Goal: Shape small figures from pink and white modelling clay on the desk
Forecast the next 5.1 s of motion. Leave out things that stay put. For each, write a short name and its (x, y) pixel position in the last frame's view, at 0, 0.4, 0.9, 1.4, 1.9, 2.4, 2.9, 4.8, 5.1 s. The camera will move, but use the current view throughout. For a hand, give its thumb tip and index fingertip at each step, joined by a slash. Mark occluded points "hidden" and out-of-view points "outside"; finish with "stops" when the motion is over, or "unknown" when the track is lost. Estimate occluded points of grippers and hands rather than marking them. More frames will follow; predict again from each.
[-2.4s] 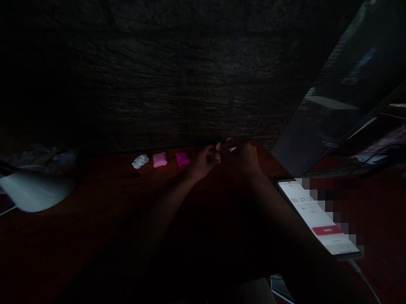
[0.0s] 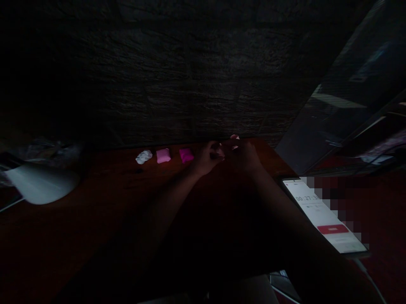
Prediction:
white clay lump: (144, 156) (144, 156) (144, 156) (144, 156) (144, 156) (144, 156) (144, 156) (142, 156) (139, 148)
pink pointed clay figure: (220, 150) (221, 149) (223, 148) (222, 150) (218, 143) stops
left hand: (223, 159)/(220, 145) (223, 158)/(221, 144) (224, 158)/(221, 145) (223, 158)/(221, 145) (221, 149)/(217, 137) (222, 149)/(218, 137) (221, 150)/(215, 135) (148, 159)/(144, 150) (146, 149)/(146, 147)
right hand: (223, 147)/(221, 147) (222, 150)/(219, 149) (224, 145)/(223, 145) (224, 149)/(220, 149) (250, 126)/(240, 138) (251, 124)/(240, 135) (252, 124)/(240, 137) (190, 156)/(190, 155) (193, 161)/(192, 157)

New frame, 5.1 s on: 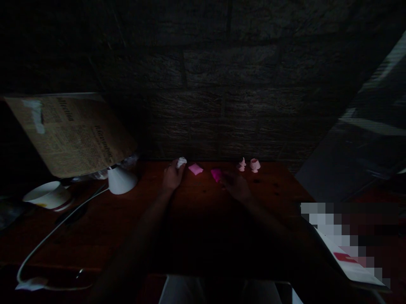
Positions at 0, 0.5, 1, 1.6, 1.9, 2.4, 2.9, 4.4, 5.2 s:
white clay lump: (181, 162) (213, 173) (219, 182) (221, 184) (224, 184) (214, 189) (215, 191) (218, 185) (212, 184)
left hand: (185, 163)/(184, 161) (212, 166)/(213, 177) (216, 170)/(218, 186) (225, 177)/(225, 182) (227, 179)/(228, 180) (224, 198)/(223, 195) (217, 199)/(218, 200) (224, 190)/(221, 183) (218, 187)/(214, 177)
right hand: (219, 176)/(218, 173) (216, 174)/(211, 173) (215, 176)/(213, 177) (219, 170)/(215, 178) (223, 167)/(219, 179) (211, 183)/(207, 181) (212, 183)/(208, 188) (252, 165)/(253, 162) unknown

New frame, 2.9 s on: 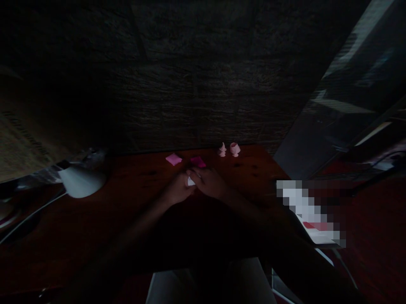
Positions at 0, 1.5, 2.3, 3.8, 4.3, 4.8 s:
white clay lump: (191, 181) (195, 174) (190, 174) stops
pink goblet-shaped clay figure: (235, 149) (234, 147) hidden (197, 161) (207, 151) (240, 146)
left hand: (196, 188)/(196, 190) (202, 178)/(199, 171) (196, 176)/(192, 166) (200, 170)/(198, 164) (202, 171)/(198, 160) (199, 170)/(199, 165)
right hand: (188, 173)/(185, 178) (231, 150)/(232, 146) unknown

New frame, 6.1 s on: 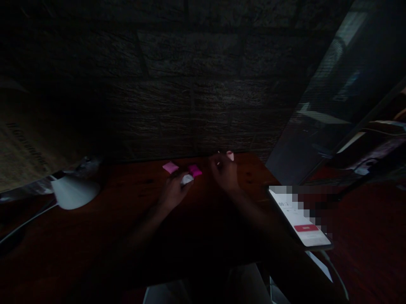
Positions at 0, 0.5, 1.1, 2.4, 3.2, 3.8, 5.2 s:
left hand: (191, 181)/(192, 176) (190, 169)/(190, 184) (195, 173)/(188, 186) (194, 186)/(195, 181) (196, 184)/(194, 175) (196, 186)/(195, 181) (193, 186)/(192, 183)
right hand: (211, 160)/(209, 161) (185, 179)/(184, 171) (182, 177)/(189, 179) (189, 178)/(187, 181) (187, 176)/(188, 184) (192, 171)/(190, 184) (188, 185)/(186, 181)

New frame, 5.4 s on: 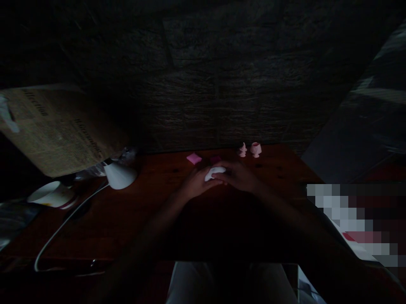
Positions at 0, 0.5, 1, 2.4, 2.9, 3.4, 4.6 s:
left hand: (220, 179)/(219, 169) (219, 174)/(217, 173) (219, 172)/(222, 180) (217, 169)/(225, 177) (223, 178)/(224, 185) (223, 178)/(222, 178) (211, 161)/(215, 167)
right hand: (213, 175)/(210, 173) (215, 170)/(214, 170) (217, 170)/(214, 166) (220, 166)/(215, 157) (219, 166)/(213, 162) (214, 163)/(220, 170) (220, 165)/(218, 160)

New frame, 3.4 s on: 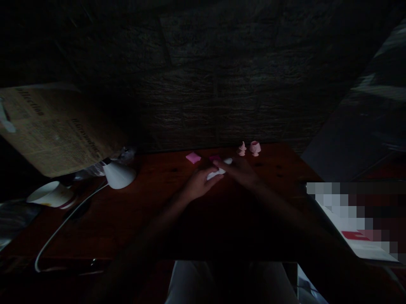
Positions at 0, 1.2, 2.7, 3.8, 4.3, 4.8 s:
white clay lump: (219, 171) (215, 165) (215, 161) (217, 161) (230, 151) (222, 153)
small white clay piece: hidden hidden hidden hidden (201, 164) (167, 163)
left hand: (222, 177)/(221, 177) (210, 160)/(214, 166) (212, 167)/(209, 161) (212, 165)/(209, 158) (206, 166)/(207, 162) (182, 164)/(182, 162)
right hand: (213, 163)/(219, 169) (219, 164)/(217, 159) (221, 154)/(217, 156) (220, 155)/(221, 170) (236, 138)/(230, 154) (221, 161)/(221, 154)

